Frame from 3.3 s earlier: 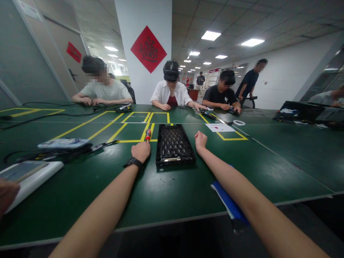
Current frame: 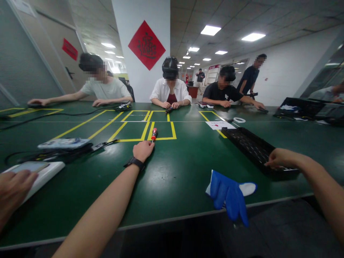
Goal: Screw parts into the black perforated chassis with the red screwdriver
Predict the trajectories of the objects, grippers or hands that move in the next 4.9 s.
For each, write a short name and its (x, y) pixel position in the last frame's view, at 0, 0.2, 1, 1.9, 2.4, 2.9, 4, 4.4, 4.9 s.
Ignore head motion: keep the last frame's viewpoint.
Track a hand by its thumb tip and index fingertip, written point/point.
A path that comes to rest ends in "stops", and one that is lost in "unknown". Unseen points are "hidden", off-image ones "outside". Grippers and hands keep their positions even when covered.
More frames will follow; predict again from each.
small circuit board with metal connector: (278, 169) (278, 169) (278, 169) (278, 169) (277, 169) hidden (275, 170) (273, 157) (261, 155)
right hand: (264, 164)/(273, 168) (265, 165)/(274, 167) (264, 153)/(271, 156) (271, 157)/(271, 154) (280, 165)/(276, 164) unknown

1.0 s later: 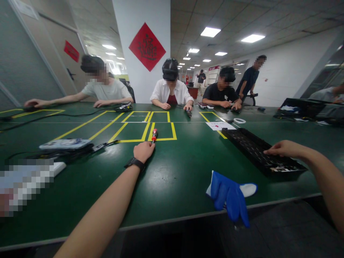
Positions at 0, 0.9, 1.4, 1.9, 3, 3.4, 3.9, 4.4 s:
small circuit board with metal connector: (278, 169) (278, 169) (277, 169) hidden (275, 171) (273, 158) (261, 155) (261, 155)
right hand: (265, 154)/(272, 157) (272, 158)/(271, 155) (280, 166)/(277, 165) unknown

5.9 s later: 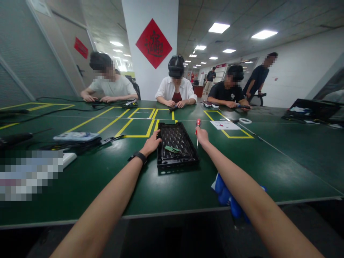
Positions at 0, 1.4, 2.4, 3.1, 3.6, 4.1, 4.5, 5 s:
red screwdriver: (198, 129) (195, 137) stops
small circuit board with metal connector: (173, 149) (197, 126) (170, 154) stops
right hand: (198, 129)/(195, 136) (198, 124)/(196, 122) (173, 153)/(173, 153) stops

